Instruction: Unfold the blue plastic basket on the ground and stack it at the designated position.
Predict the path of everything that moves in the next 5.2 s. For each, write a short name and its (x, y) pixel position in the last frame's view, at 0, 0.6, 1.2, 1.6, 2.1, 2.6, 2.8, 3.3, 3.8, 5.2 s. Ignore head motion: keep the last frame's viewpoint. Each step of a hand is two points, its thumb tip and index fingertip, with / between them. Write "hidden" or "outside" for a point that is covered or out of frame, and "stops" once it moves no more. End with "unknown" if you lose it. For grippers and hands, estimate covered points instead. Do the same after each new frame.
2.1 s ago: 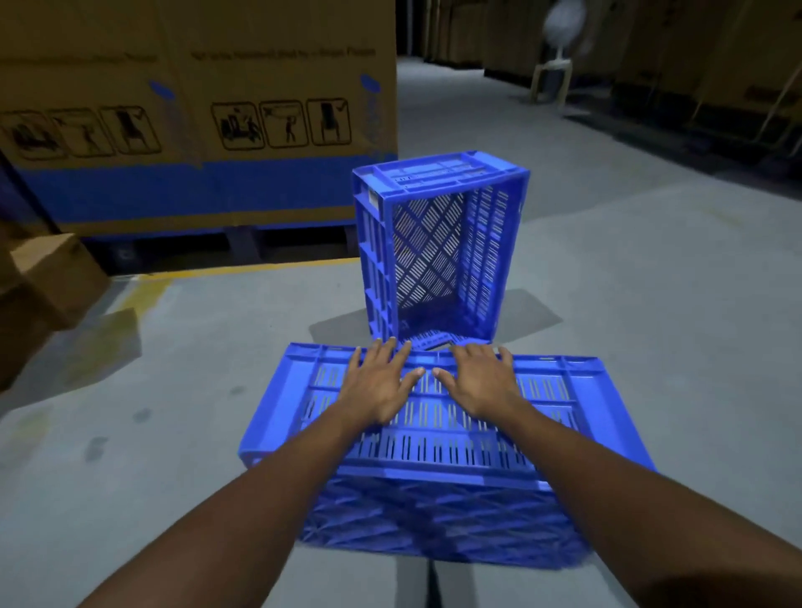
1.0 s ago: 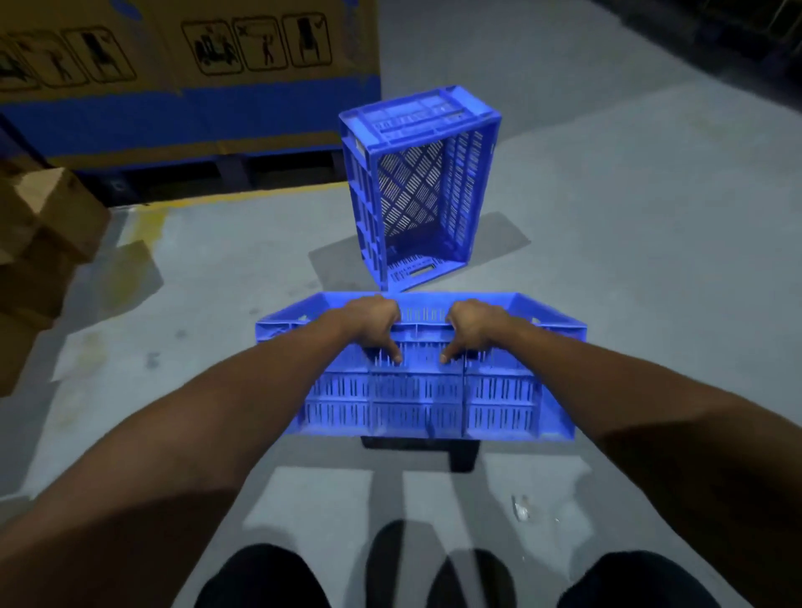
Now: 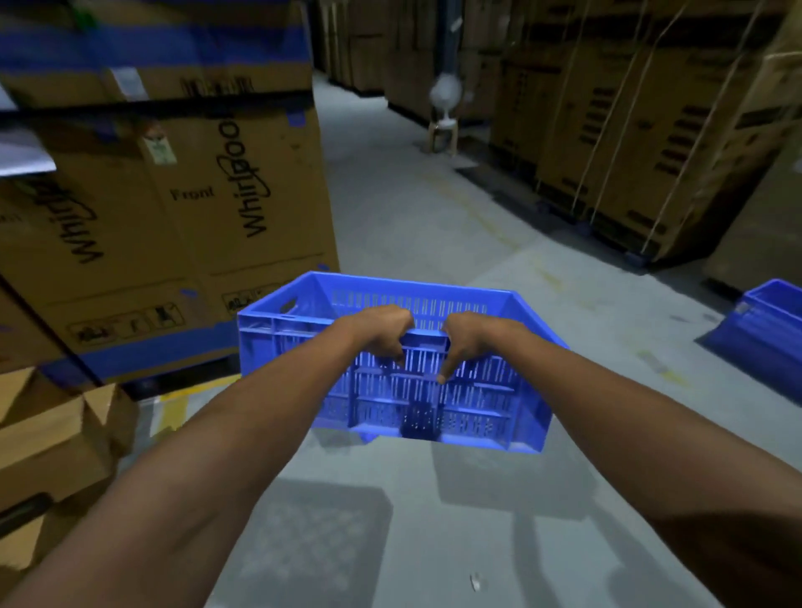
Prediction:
blue slotted plastic basket: (403, 361) (492, 328) (635, 246) (660, 210) (713, 165) (772, 155) (780, 157) (781, 180) (765, 233) outside
left hand: (404, 366)/(401, 345) (493, 327)/(493, 311) (634, 252)/(636, 240) (659, 214)/(662, 205) (704, 178)/(703, 171) (761, 169)/(760, 164) (766, 173)/(765, 170) (766, 192)/(767, 192) (749, 242)/(752, 243) (791, 277)/(794, 279)
right hand: (433, 383)/(452, 351) (535, 354)/(551, 329) (669, 268)/(685, 255) (691, 228)/(701, 219) (737, 185)/(743, 179) (790, 173)/(795, 171) (793, 178)/(795, 176) (792, 197)/(791, 198) (775, 251)/(774, 252) outside

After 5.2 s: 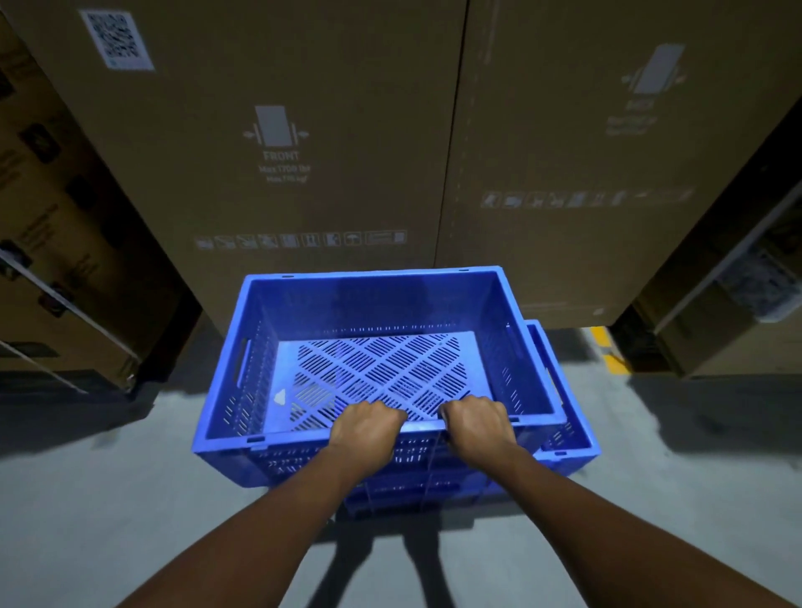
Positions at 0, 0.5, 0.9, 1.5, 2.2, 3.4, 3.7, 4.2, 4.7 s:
blue slotted plastic basket: (378, 374) (432, 369) (443, 367) (452, 367) (459, 367) (450, 380) stops
left hand: (379, 428)/(389, 425) (444, 420)/(457, 417) (462, 419)/(474, 414) (493, 448)/(464, 425) (485, 438)/(447, 423) (617, 395)/(519, 335) unknown
right hand: (454, 426)/(449, 417) (519, 421)/(516, 413) (538, 416)/(533, 412) (541, 426)/(535, 415) (526, 432)/(538, 410) (586, 418)/(590, 338) unknown

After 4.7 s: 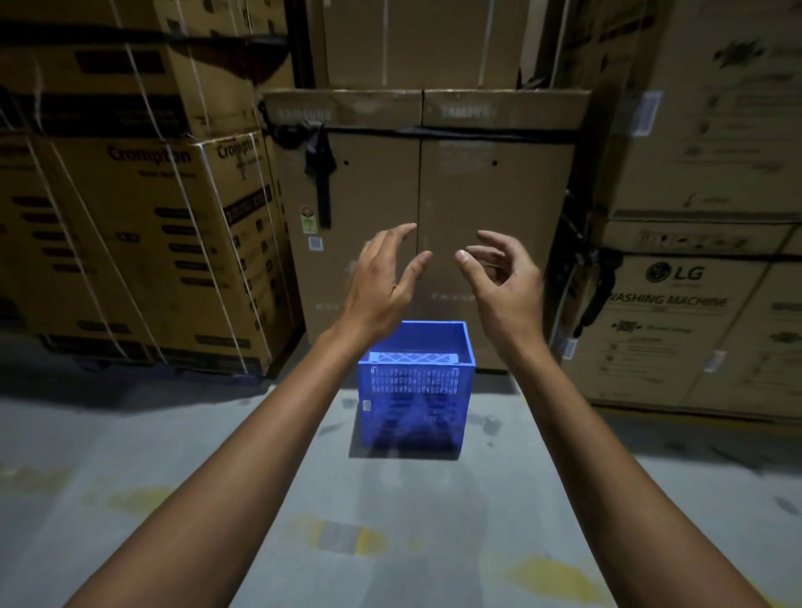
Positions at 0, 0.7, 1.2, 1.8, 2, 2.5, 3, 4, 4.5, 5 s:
left hand: (426, 252)/(414, 226) (690, 479)/(674, 481) unknown
right hand: (461, 253)/(476, 236) outside unknown

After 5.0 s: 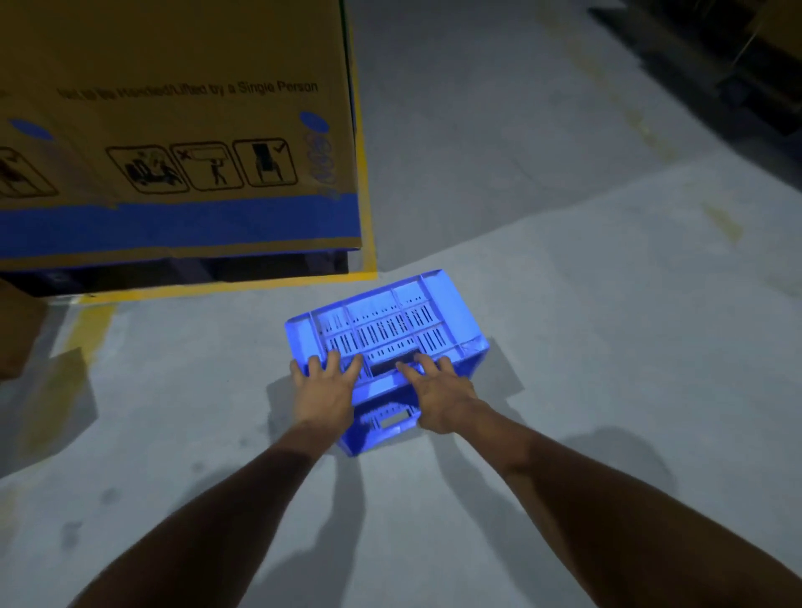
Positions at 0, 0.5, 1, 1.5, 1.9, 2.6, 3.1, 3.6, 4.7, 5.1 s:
blue slotted plastic basket: (386, 357) (421, 494) (527, 546) hidden hidden hidden hidden hidden hidden outside
left hand: (352, 416)/(353, 360) (378, 417)/(395, 368) (491, 223)/(484, 232) unknown
right hand: (421, 420)/(404, 361) (481, 444)/(477, 428) (547, 525)/(674, 418) unknown

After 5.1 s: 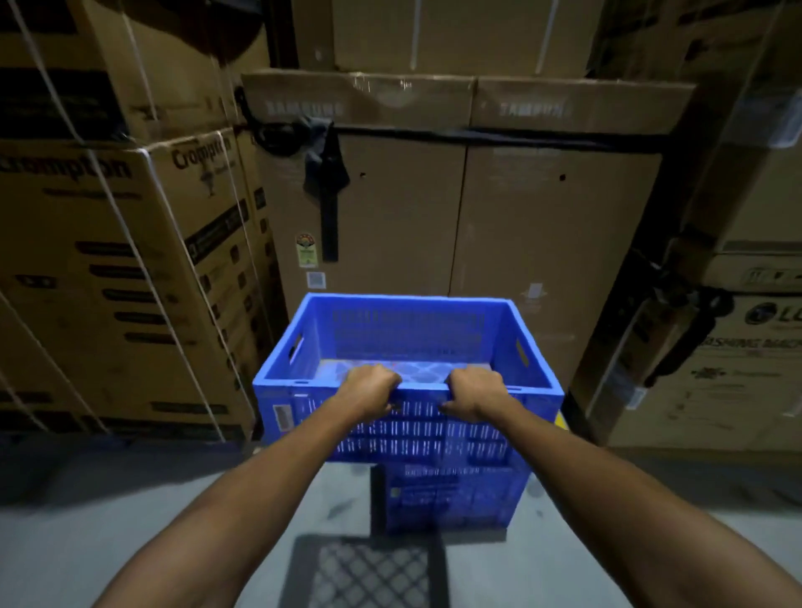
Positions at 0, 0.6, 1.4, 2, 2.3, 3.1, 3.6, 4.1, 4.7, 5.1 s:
blue slotted plastic basket: (409, 379) (377, 379) (405, 386) (467, 382) stops
left hand: (398, 403)/(387, 390) (375, 411)/(375, 406) (404, 413)/(402, 409) (464, 409)/(465, 407) (465, 410)/(464, 408) (477, 413)/(468, 389) (496, 362)/(482, 335) (466, 381)/(450, 351) (419, 389)/(405, 372) (410, 393)/(409, 387)
right hand: (439, 406)/(454, 393) (410, 407)/(415, 403) (429, 414)/(440, 407) (491, 411)/(503, 406) (489, 413)/(503, 406) (494, 416)/(496, 399) (526, 379)/(534, 351) (521, 388)/(530, 354) (430, 407)/(430, 385) (426, 414)/(430, 407)

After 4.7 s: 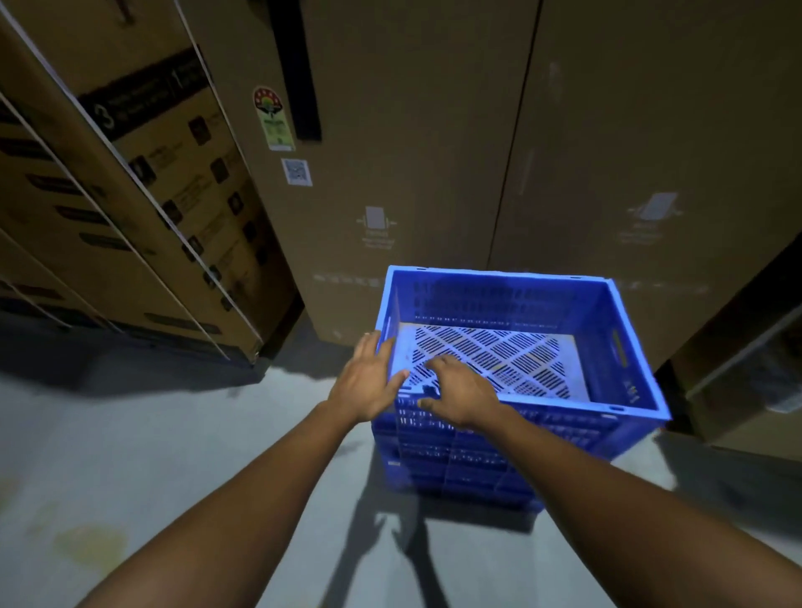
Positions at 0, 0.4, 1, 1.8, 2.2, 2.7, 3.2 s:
left hand: (404, 369)/(389, 335) (400, 365)/(404, 350) (481, 379)/(470, 377) (546, 379)/(523, 398) (614, 385)/(592, 402) (608, 384)/(586, 401) (546, 379)/(513, 349)
right hand: (417, 401)/(428, 361) (421, 399)/(431, 388) (483, 415)/(486, 396) (543, 408)/(548, 405) (610, 421)/(618, 409) (615, 413)/(617, 414) (562, 408)/(564, 369)

